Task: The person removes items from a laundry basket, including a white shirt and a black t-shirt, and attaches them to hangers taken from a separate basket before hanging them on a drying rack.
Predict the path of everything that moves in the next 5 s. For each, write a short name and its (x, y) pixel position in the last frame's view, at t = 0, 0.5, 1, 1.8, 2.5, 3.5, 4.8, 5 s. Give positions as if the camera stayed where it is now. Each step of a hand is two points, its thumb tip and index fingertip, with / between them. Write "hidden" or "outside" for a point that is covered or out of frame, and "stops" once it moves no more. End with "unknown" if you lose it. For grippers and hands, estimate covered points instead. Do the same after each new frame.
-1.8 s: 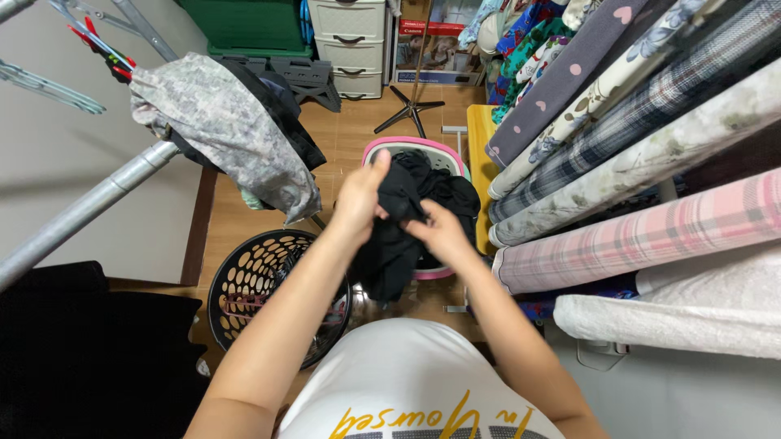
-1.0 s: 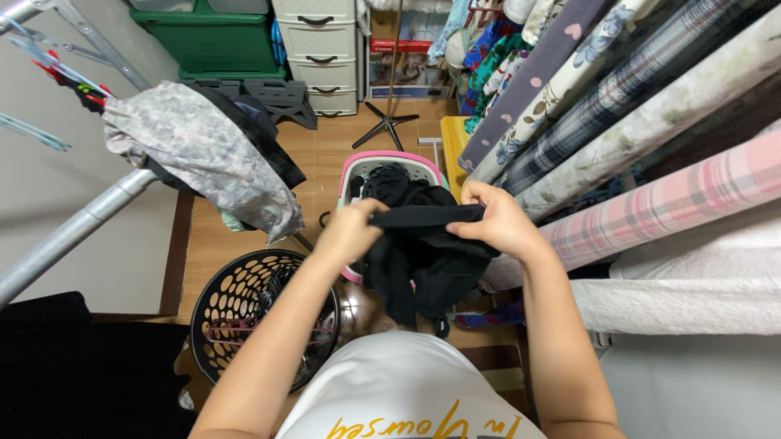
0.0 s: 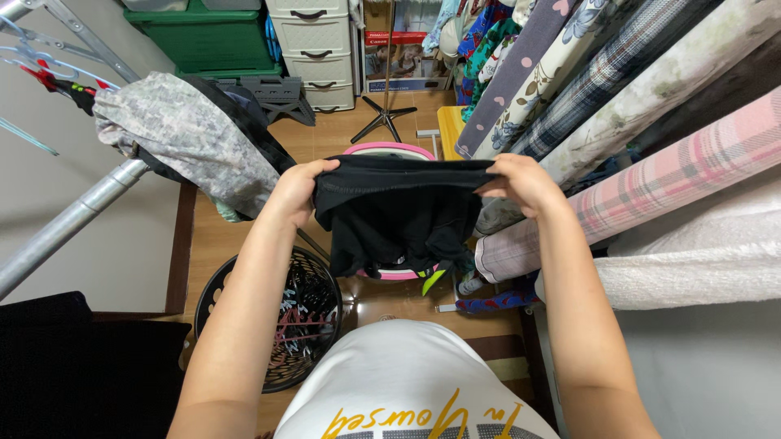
black t-shirt with red print: (400, 210) (424, 183) (405, 205) (391, 221) (390, 232) (390, 220) (390, 238) (385, 245)
left hand: (333, 162)/(343, 168) (345, 141)/(341, 153) (383, 155)/(398, 159) (380, 174)/(391, 174) (369, 194)/(384, 192) (362, 196)/(389, 200) (370, 230)/(344, 193) (371, 220)/(366, 211)
right hand: (491, 164)/(481, 168) (519, 104)/(506, 101) (436, 182)/(432, 154) (414, 202)/(410, 176) (414, 224)/(406, 207) (412, 227)/(383, 195) (384, 218)/(370, 207) (382, 233)/(374, 210)

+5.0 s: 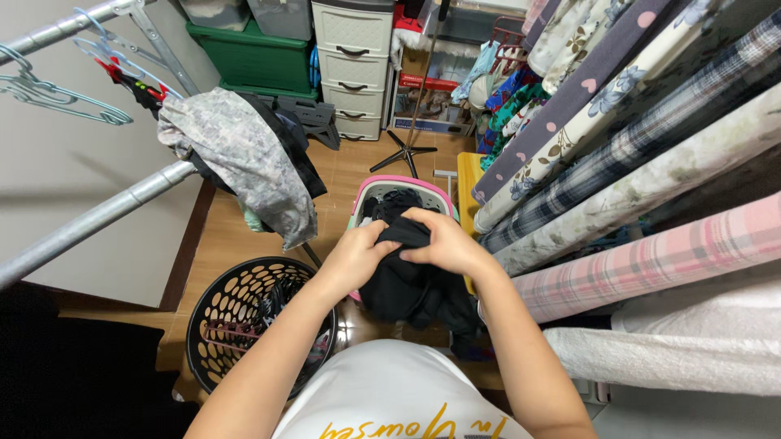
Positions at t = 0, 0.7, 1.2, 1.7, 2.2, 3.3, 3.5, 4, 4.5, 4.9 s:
black t-shirt with red print: (405, 271) (398, 256) (396, 267) (404, 277) (411, 267) (418, 238) (419, 234) (418, 243) (413, 249) (382, 232)
left hand: (396, 245)/(392, 236) (348, 230)/(335, 206) (362, 229)/(378, 218) (374, 232)/(380, 227) (388, 257)/(388, 239) (400, 224)/(394, 207) (393, 230)/(385, 225) (402, 231)/(407, 230) (390, 233)/(394, 234) (259, 142)/(260, 147)
right hand: (404, 259)/(399, 235) (426, 215)/(412, 220) (419, 256)/(415, 232) (419, 256)/(406, 227) (442, 236)/(427, 234) (435, 203)/(422, 189) (444, 196)/(430, 180) (425, 207)/(414, 191) (424, 216)/(411, 205) (436, 258)/(432, 229)

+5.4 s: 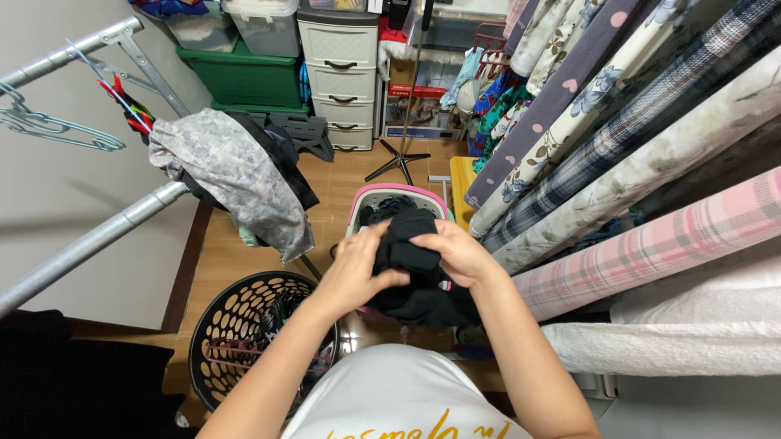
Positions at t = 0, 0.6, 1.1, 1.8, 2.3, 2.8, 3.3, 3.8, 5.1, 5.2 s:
black t-shirt with red print: (412, 266) (385, 255) (386, 248) (381, 248) (415, 265) (404, 264) (391, 272) (404, 260) (369, 277) (376, 269)
left hand: (402, 270)/(383, 221) (354, 209)/(352, 198) (331, 192)/(330, 196) (343, 183)/(333, 184) (395, 254)/(396, 247) (387, 246)/(379, 253) (373, 213)/(372, 223) (342, 210)/(347, 218) (383, 196)/(384, 214) (374, 189)/(379, 204)
right hand: (417, 236)/(404, 229) (409, 268)/(424, 251) (466, 245)/(473, 235) (420, 233)/(413, 226) (409, 209)/(388, 202) (432, 223)/(435, 198) (410, 259)/(410, 244) (468, 214)/(462, 218) (381, 264)/(391, 257) (385, 256)/(389, 257)

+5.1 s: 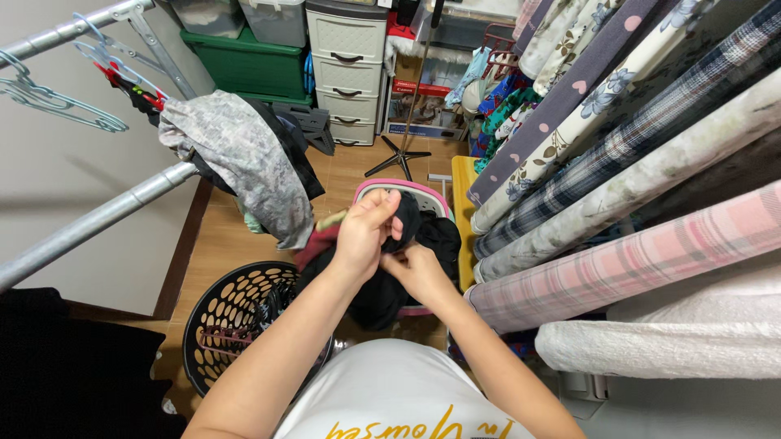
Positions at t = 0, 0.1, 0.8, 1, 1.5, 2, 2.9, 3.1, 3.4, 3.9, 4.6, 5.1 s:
black t-shirt with red print: (372, 274) (379, 266) (427, 247) (418, 241) (382, 256) (427, 266) (425, 258) (413, 272) (400, 257) (362, 252) (426, 116) (392, 281)
left hand: (391, 194)/(390, 212) (382, 187)/(386, 201) (416, 235)/(402, 233) (385, 221)/(375, 219) (328, 188)/(322, 191) (442, 254)/(428, 235) (384, 231)/(373, 223) (398, 233)/(398, 218) (355, 210)/(360, 198) (189, 199)/(191, 199) (280, 39)/(272, 4) (315, 266)/(310, 270)
right hand: (384, 262)/(394, 255) (388, 254)/(391, 255) (458, 193)/(452, 202) (497, 183)/(489, 188) (450, 270)/(444, 254) (439, 200)/(446, 188) (469, 205)/(483, 213) (425, 225)/(445, 222) (451, 227)/(449, 214) (513, 236)/(505, 221) (617, 114)/(630, 64) (473, 283)/(473, 293)

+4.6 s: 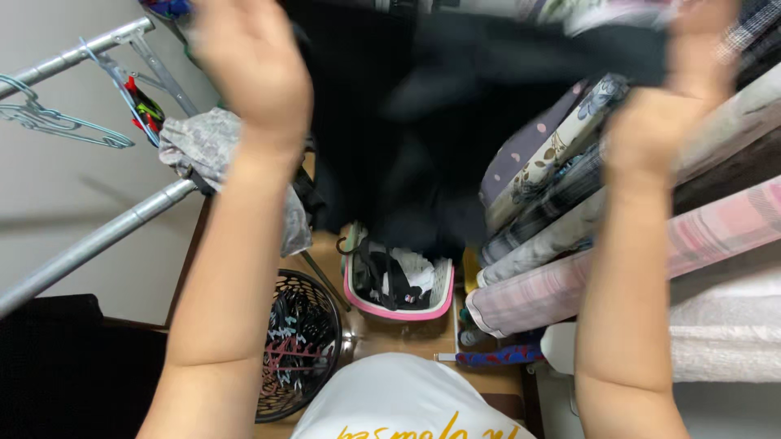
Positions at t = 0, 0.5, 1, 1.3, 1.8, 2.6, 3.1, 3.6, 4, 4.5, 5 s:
black t-shirt with red print: (421, 116) (396, 282) (413, 250) (402, 269) (398, 288) (362, 274) (402, 310) (445, 265) (422, 259) (409, 260) (430, 270)
left hand: (274, 44)/(265, 9) (318, 268)/(314, 272) (362, 265)/(348, 223) (418, 241)/(415, 232) (421, 282)/(418, 264) (358, 298)/(341, 283) (399, 285)/(404, 230) (393, 253)/(398, 245) (379, 216)/(363, 218) (376, 217)/(354, 215) (419, 261)/(416, 220)
right hand: (616, 109)/(628, 58) (477, 282)/(478, 292) (510, 232)/(502, 235) (462, 239)/(449, 210) (412, 269)/(405, 253) (415, 286)/(414, 287) (421, 255)/(417, 247) (492, 213)/(491, 201) (496, 245)/(502, 228) (489, 242)/(500, 229) (462, 230)/(465, 198)

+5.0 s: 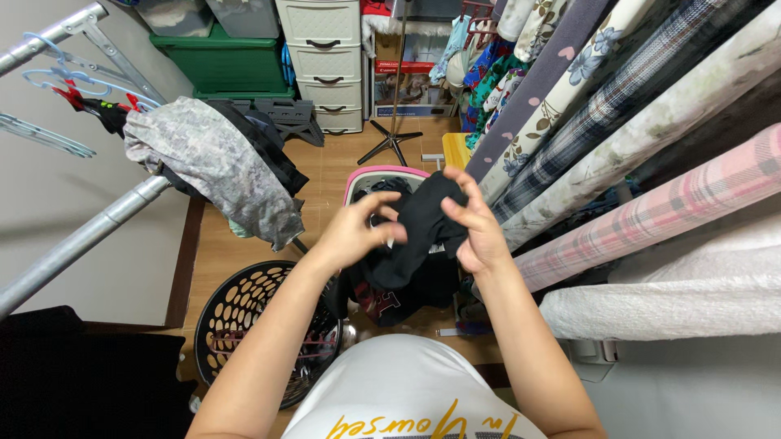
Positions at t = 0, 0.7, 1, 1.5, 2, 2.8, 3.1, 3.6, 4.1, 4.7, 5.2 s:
black t-shirt with red print: (412, 250) (390, 245) (380, 250) (368, 265) (366, 278) (373, 283) (375, 284) (364, 292) (367, 299) (358, 295) (352, 289)
black glove with neon green trim: hidden hidden (444, 210) (423, 217) (456, 256) (414, 270) (419, 264) (383, 265) (387, 273) (307, 213) (200, 168)
left hand: (402, 242)/(396, 201) (377, 223)/(383, 207) (351, 223)/(361, 217) (324, 241)/(332, 233) (303, 251)/(314, 249) (371, 256)/(375, 253) (362, 249)/(369, 251) (360, 248)/(363, 255) (367, 260)/(374, 263) (336, 249)/(341, 246) (322, 248)/(327, 265)
right hand: (441, 207)/(443, 174) (402, 228)/(413, 185) (459, 190)/(458, 163) (443, 201)/(428, 184) (418, 236)/(419, 226) (393, 239)/(387, 229) (396, 230)/(389, 225) (382, 253)/(368, 249) (397, 263)/(374, 263) (280, 174)/(278, 131) (207, 143)/(213, 97)

